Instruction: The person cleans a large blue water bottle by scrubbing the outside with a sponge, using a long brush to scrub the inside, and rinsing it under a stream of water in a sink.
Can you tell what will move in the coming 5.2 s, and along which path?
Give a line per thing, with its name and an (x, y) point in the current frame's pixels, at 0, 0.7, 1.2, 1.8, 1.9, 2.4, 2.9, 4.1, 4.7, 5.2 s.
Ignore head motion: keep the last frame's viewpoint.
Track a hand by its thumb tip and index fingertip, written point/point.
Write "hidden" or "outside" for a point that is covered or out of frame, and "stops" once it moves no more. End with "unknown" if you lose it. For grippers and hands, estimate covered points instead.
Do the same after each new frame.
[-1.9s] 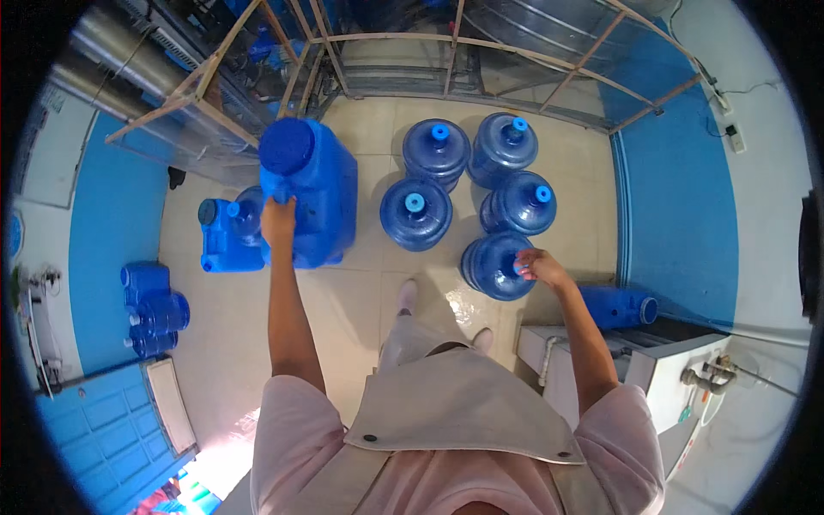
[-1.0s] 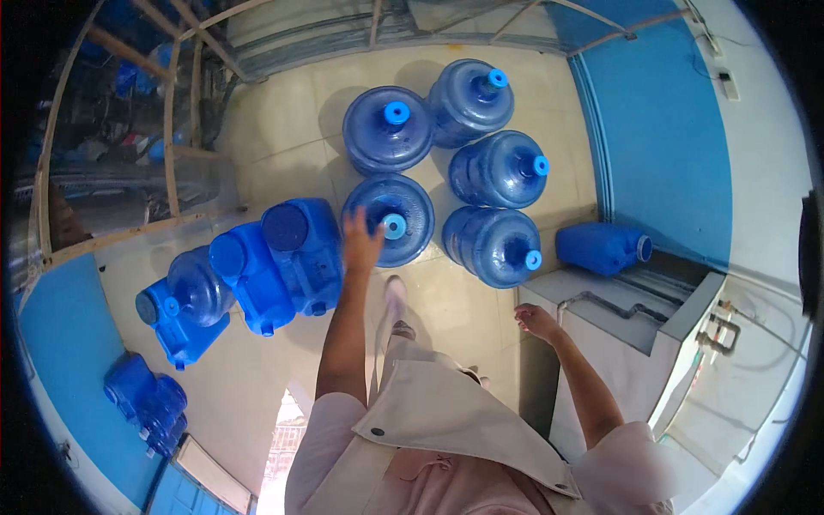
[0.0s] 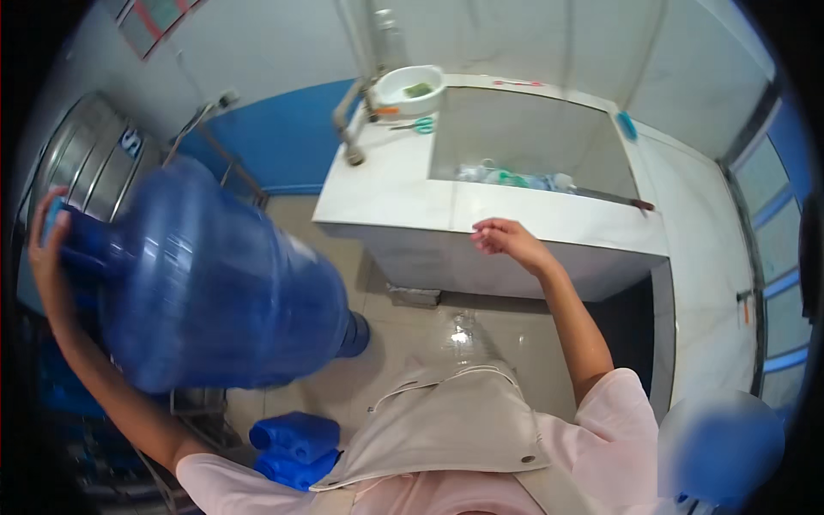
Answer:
large blue water bottle with white label: (212, 283) (527, 128) (539, 151) (511, 179) (516, 172) (516, 166) (530, 168) (511, 169) (522, 172) (514, 173)
yellow and green sponge: (417, 90) (417, 90) (417, 90) (427, 87) (413, 97) (501, 103) (526, 102) (518, 115) (571, 173) (566, 187)
light blue bottle cap: (54, 216) (503, 55) (550, 84) (491, 135) (491, 132) (489, 123) (521, 105) (492, 125) (486, 121) (477, 118)
left hand: (61, 212)/(56, 185) (519, 57)/(504, 49) (556, 88)/(548, 76) (500, 128)/(488, 118) (493, 134)/(480, 123) (492, 118)/(483, 110) (523, 101)/(513, 94) (507, 111)/(506, 108) (493, 115)/(491, 115) (489, 115)/(485, 114)
right hand: (485, 231)/(474, 229) (600, 100)/(593, 101) (563, 65)/(559, 69) (432, 97)/(424, 94) (415, 105)/(409, 100) (495, 94)/(487, 93) (527, 115)/(532, 101) (531, 121)/(528, 122) (560, 161)/(559, 169) (557, 172)/(553, 181)

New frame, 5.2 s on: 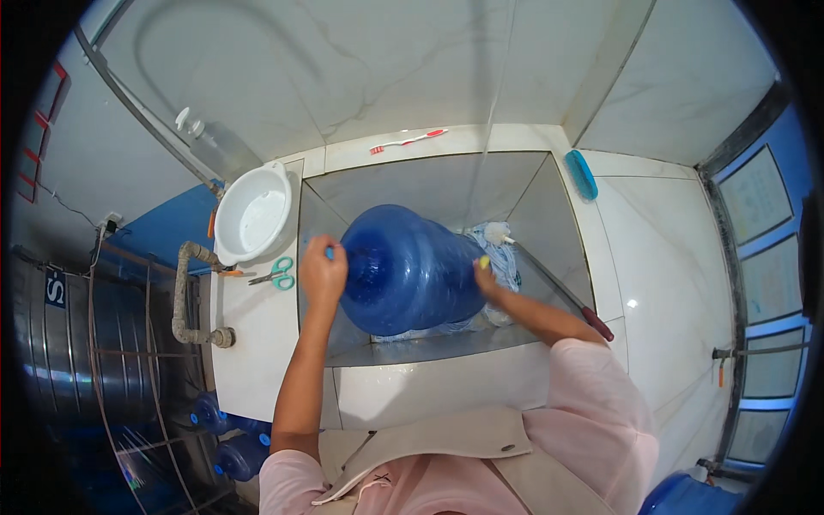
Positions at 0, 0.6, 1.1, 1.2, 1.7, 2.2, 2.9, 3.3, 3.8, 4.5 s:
large blue water bottle with white label: (409, 270) (392, 283) (384, 281) (416, 271) (425, 270) (402, 269) (403, 265) (448, 248) (434, 253) (372, 303)
yellow and green sponge: (483, 263) (433, 261) (420, 252) (414, 211) (406, 211) (384, 269) (245, 228) stops
light blue bottle cap: (330, 252) (311, 272) (302, 261) (353, 252) (377, 224) (334, 241) (403, 197) (452, 168) (404, 185) (323, 306)
left hand: (342, 252)/(336, 249) (315, 269)/(307, 266) (312, 260)/(304, 260) (365, 249)/(350, 237) (382, 222)/(366, 214) (337, 239)/(324, 236) (363, 207)/(355, 204) (452, 150)/(453, 151) (399, 170)/(404, 172) (303, 292)/(312, 280)
right hand: (468, 249)/(465, 254) (426, 259)/(426, 261) (412, 262)/(409, 262) (415, 224)/(414, 210) (403, 224)/(403, 211) (388, 277)/(378, 267) (438, 148)/(436, 156) (459, 133)/(452, 141) (445, 127)/(438, 135) (288, 296)/(278, 275)

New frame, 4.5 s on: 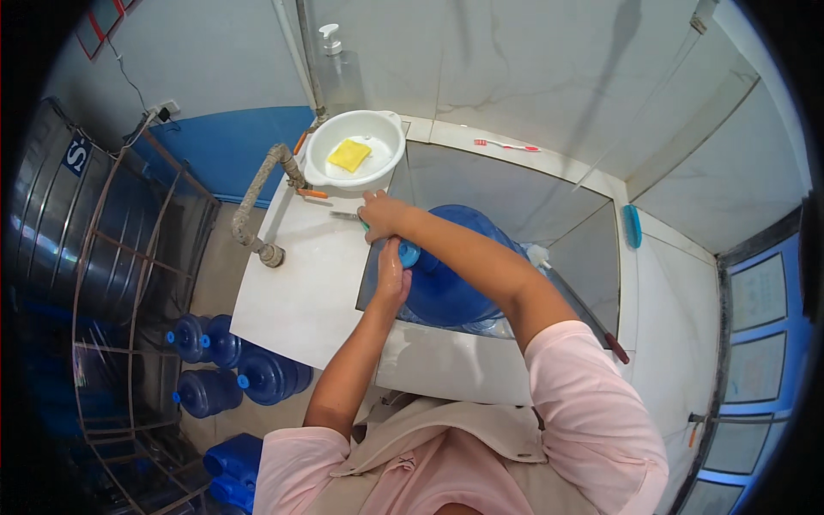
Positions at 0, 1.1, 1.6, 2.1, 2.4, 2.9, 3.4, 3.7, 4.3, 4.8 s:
large blue water bottle with white label: (457, 267) (494, 275) (487, 274) (488, 273) (490, 274) (496, 277) (476, 261) (445, 252) (460, 227) (510, 237)
yellow and green sponge: (349, 154) (349, 154) (349, 154) (349, 154) (349, 154) (349, 154) (349, 154) (349, 154) (336, 158) (533, 153)
teal-handled scissors: (359, 219) (516, 270) (507, 264) (497, 257) (512, 274) (512, 270) (396, 237) (346, 223) stops
light blue bottle cap: (407, 254) (486, 263) (478, 261) (481, 264) (486, 264) (484, 257) (312, 262) stops
left hand: (396, 233)/(406, 226) (486, 218)/(495, 232) (477, 221)/(488, 228) (481, 221)/(488, 235) (484, 221)/(492, 234) (454, 216)/(483, 230) (470, 263)/(484, 241) (442, 234)/(447, 222) (455, 182)/(462, 175) (507, 159)/(518, 159)
right hand: (371, 233)/(366, 210) (481, 224)/(500, 252) (469, 220)/(492, 251) (481, 230)/(500, 262) (483, 223)/(503, 258) (484, 252)/(498, 253) (314, 254)/(315, 241) (310, 206)/(314, 198) (352, 153)/(350, 155) (532, 148)/(519, 151)

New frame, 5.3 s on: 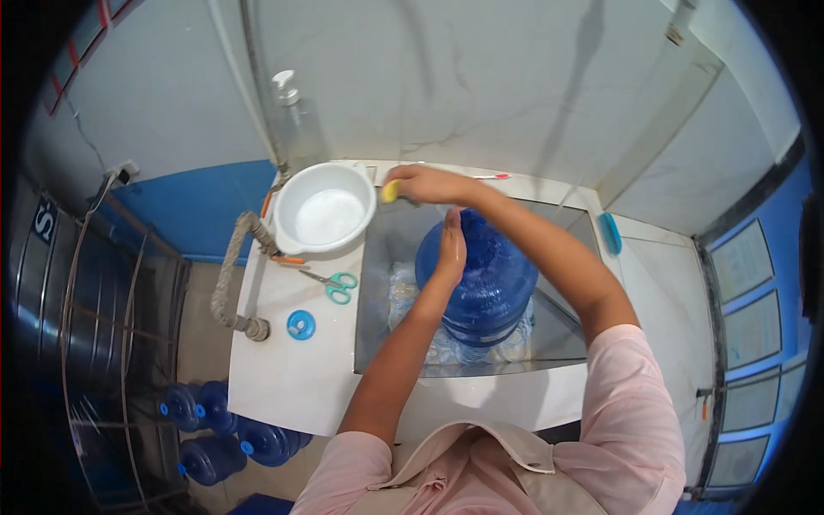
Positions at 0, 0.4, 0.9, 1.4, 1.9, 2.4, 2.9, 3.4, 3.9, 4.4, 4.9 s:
large blue water bottle with white label: (478, 274) (454, 281) (466, 279) (515, 277) (542, 278) (552, 279) (538, 275) (545, 274) (562, 278) (587, 274) (606, 269)
yellow and green sponge: (393, 192) (343, 199) (416, 191) (533, 188) (553, 184) (550, 184) (336, 213) stops
long metal bottle brush with maroon handle: (558, 305) (558, 305) (558, 305) (558, 305) (558, 305) (558, 305) (558, 305) (558, 305) (558, 305) (560, 310) (626, 304)
left hand: (457, 213)/(466, 207) (441, 241)/(443, 235) (423, 217)/(430, 211) (499, 196)/(507, 193) (538, 190)/(545, 192) (545, 193)/(557, 200) (551, 195)/(543, 190) (537, 182)/(541, 190) (569, 219)/(542, 194) (584, 202)/(565, 181) (616, 168)/(591, 140)
right hand: (398, 191)/(389, 196) (342, 222)/(331, 209) (418, 199)/(392, 194) (531, 186)/(523, 189) (568, 183)/(553, 179) (559, 182)/(560, 187) (381, 144)/(378, 126) (566, 169)/(561, 176) (580, 182)/(577, 190) (559, 320)/(559, 315) (611, 297)/(612, 293)

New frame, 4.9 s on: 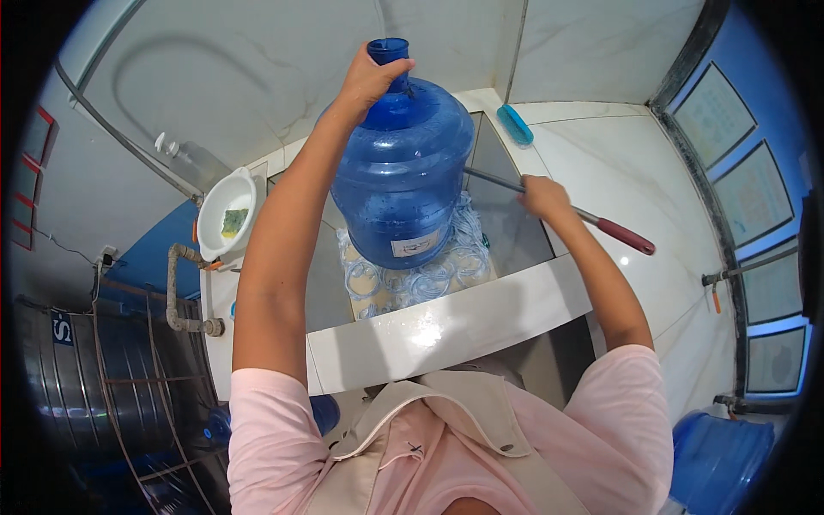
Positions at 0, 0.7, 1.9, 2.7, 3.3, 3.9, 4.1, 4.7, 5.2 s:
large blue water bottle with white label: (398, 170) (356, 247) (338, 256) (338, 256) (381, 248) (380, 237) stops
long metal bottle brush with maroon handle: (541, 196) (527, 215) (401, 111) (445, 162) (475, 220) (474, 240) (472, 246) (475, 227) (481, 233)
left hand: (414, 62)/(389, 51) (357, 207)/(338, 185) (342, 145)/(355, 185) (371, 215)/(363, 195) (455, 244)/(454, 211) (460, 255)/(460, 224) stops
right hand: (524, 194)/(527, 189) (528, 224)/(519, 203) (414, 82)/(399, 93) (409, 183)/(391, 182) (476, 224)/(479, 216) (481, 249)/(485, 244) (479, 245)/(485, 240) (476, 236)/(480, 225) (482, 237)/(488, 230)

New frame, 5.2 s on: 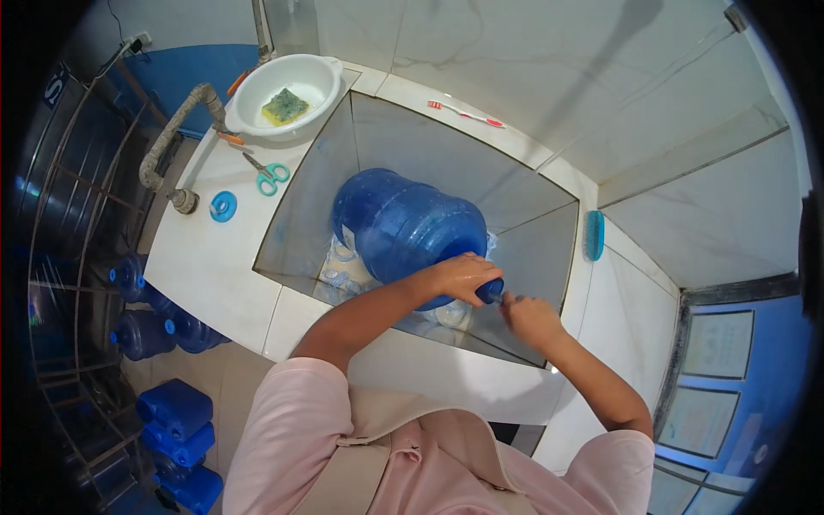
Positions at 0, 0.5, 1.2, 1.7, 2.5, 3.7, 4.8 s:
long metal bottle brush with maroon handle: (500, 299) (503, 312) (509, 329) (501, 330) (495, 316) (524, 322) (519, 340)
right hand: (502, 307)/(510, 304) (521, 316)/(524, 332) (546, 361)/(550, 383) (513, 338)/(514, 361) (498, 316)/(499, 337) (588, 391)/(600, 394) (555, 380)/(559, 401)

